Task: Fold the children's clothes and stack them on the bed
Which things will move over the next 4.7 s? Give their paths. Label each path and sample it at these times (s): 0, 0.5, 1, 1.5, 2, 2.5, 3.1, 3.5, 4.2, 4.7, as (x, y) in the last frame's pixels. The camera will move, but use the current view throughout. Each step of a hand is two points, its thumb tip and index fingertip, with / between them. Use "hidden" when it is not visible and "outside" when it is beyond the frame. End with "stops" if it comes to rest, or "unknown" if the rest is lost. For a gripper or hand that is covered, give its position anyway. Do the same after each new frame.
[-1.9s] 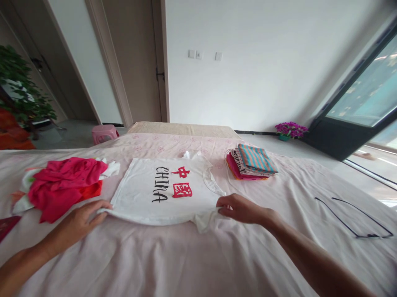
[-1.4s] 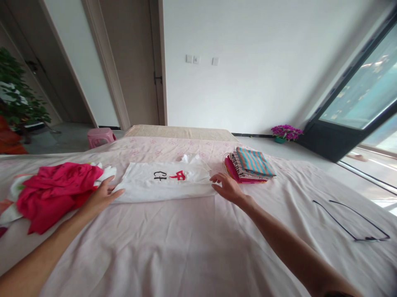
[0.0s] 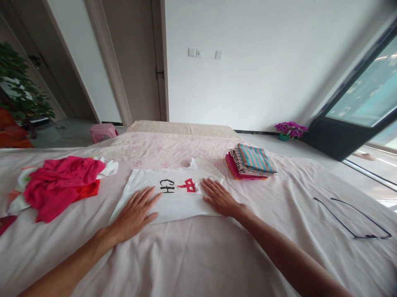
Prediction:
white T-shirt with CHINA print: (175, 194) (175, 195) (176, 196) (173, 198) (175, 201) stops
left hand: (155, 213)/(162, 195) (146, 202)/(144, 188) (149, 190)/(148, 180) (140, 171)/(141, 168) (130, 194)/(134, 192) (125, 203)/(129, 204) (126, 202)/(130, 207) (170, 200)/(175, 191) (159, 205)/(164, 189) (148, 206)/(152, 190)
right hand: (205, 198)/(200, 184) (205, 192)/(203, 179) (212, 177)/(209, 173) (203, 164)/(205, 164) (224, 193)/(213, 191) (226, 198)/(218, 195) (237, 197)/(227, 199) (204, 196)/(201, 182) (200, 220)/(193, 200) (224, 196)/(218, 188)

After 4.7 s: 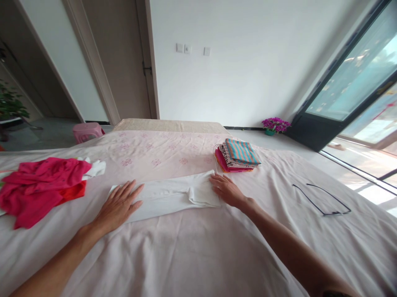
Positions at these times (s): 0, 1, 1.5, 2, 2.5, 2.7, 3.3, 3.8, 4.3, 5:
white T-shirt with CHINA print: (169, 197) (169, 196) (164, 196) (165, 196) (169, 194) (178, 194) (184, 192) (185, 191) (182, 193) (181, 193)
left hand: (139, 202)/(143, 187) (139, 202)/(142, 187) (114, 191)/(114, 181) (118, 196)/(110, 199) (131, 182)/(129, 180) (157, 179)/(155, 176) (174, 181)/(176, 181) (175, 200)/(177, 185) (162, 191)/(163, 180) (171, 196)/(170, 182)
right hand: (213, 188)/(207, 180) (210, 191)/(211, 190) (208, 189)/(207, 191) (196, 194)/(189, 187) (194, 196)/(187, 190) (194, 196)/(188, 190) (195, 196)/(188, 191) (194, 196)/(187, 190) (189, 182)/(190, 188) (183, 186)/(184, 186)

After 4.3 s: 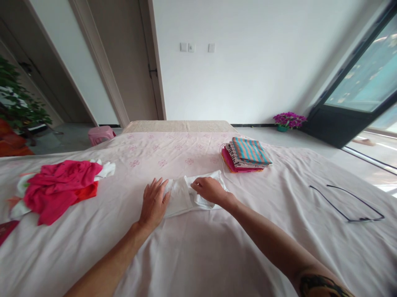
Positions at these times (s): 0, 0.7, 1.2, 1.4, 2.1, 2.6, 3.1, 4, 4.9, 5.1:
white T-shirt with CHINA print: (187, 195) (187, 194) (188, 195) (188, 195) (190, 193) (182, 195) (180, 196) (206, 194) (210, 191) (210, 192)
left hand: (168, 193)/(169, 181) (176, 197)/(176, 183) (174, 196)/(172, 182) (164, 191)/(157, 178) (166, 193)/(165, 188) (159, 193)/(158, 188) (157, 192)/(156, 185) (214, 183)/(208, 171) (209, 197)/(207, 182) (210, 199)/(208, 183)
right hand: (194, 184)/(195, 190) (188, 187)/(189, 187) (184, 198)/(182, 181) (190, 195)/(187, 181) (228, 204)/(212, 201) (210, 199)/(209, 200) (201, 197)/(195, 193) (202, 185)/(199, 188) (218, 183)/(216, 174) (221, 184)/(218, 173)

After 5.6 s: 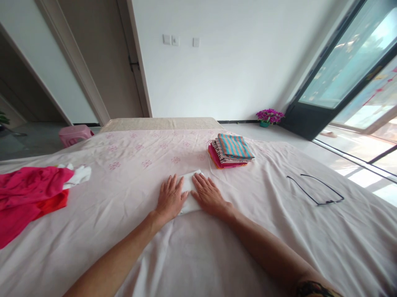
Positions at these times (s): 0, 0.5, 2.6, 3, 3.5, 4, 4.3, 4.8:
white T-shirt with CHINA print: (189, 192) (193, 192) (193, 192) (192, 192) (193, 193) (192, 192) (194, 189) (233, 132)
left hand: (185, 191)/(183, 178) (175, 198)/(173, 182) (174, 200)/(180, 191) (175, 202)/(182, 194) (175, 201)/(181, 194) (174, 201)/(181, 194) (170, 196)/(176, 186) (167, 193)/(172, 185)
right hand: (193, 192)/(193, 178) (206, 176)/(202, 170) (205, 174)/(205, 171) (198, 180)/(201, 181) (198, 180)/(199, 181) (196, 185)/(197, 181) (199, 178)/(199, 173) (239, 127)/(238, 126)

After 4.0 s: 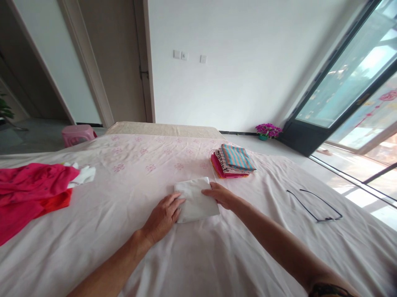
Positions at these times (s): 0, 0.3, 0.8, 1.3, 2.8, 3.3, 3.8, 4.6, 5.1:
white T-shirt with CHINA print: (196, 200) (199, 197) (238, 144) (238, 154) (232, 155) (231, 154) (231, 154) (237, 153) (236, 155)
left hand: (179, 208)/(186, 201) (176, 203)/(181, 193) (171, 200)/(177, 191) (171, 200)/(177, 192) (174, 203)/(182, 200) (174, 205)/(182, 201) (175, 205)/(183, 201) (172, 205)/(182, 200) (143, 193)/(150, 187)
right hand: (201, 193)/(201, 189) (205, 186)/(205, 182) (244, 140)/(243, 139) (245, 149)/(244, 148) (230, 146)/(226, 145) unknown

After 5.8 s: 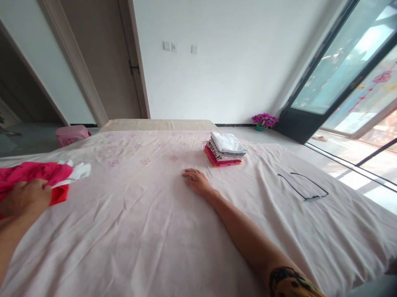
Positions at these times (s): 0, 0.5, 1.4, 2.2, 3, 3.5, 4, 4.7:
hot pink child's garment: (59, 178) (47, 191) (81, 205) stops

